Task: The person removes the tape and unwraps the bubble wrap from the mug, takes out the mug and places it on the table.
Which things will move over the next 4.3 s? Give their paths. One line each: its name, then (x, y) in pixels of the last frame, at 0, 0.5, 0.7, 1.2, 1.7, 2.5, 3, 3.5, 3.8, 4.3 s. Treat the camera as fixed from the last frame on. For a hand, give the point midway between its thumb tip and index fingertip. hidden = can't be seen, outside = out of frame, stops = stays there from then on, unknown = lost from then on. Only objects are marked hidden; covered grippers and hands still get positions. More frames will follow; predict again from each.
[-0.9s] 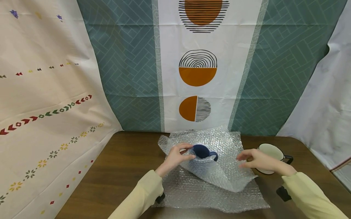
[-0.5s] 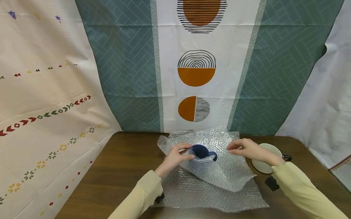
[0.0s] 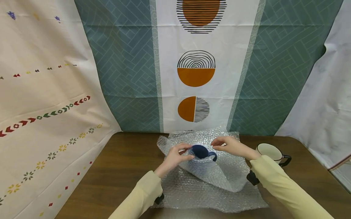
clear bubble wrap sheet: (210, 164) (209, 163) (209, 163) (209, 163) (207, 163) (204, 165) stops
left hand: (191, 152) (191, 152) (191, 152) (191, 152) (183, 153) (168, 179) (173, 191) (172, 197) (173, 189) (178, 181)
right hand: (211, 148) (204, 147) stops

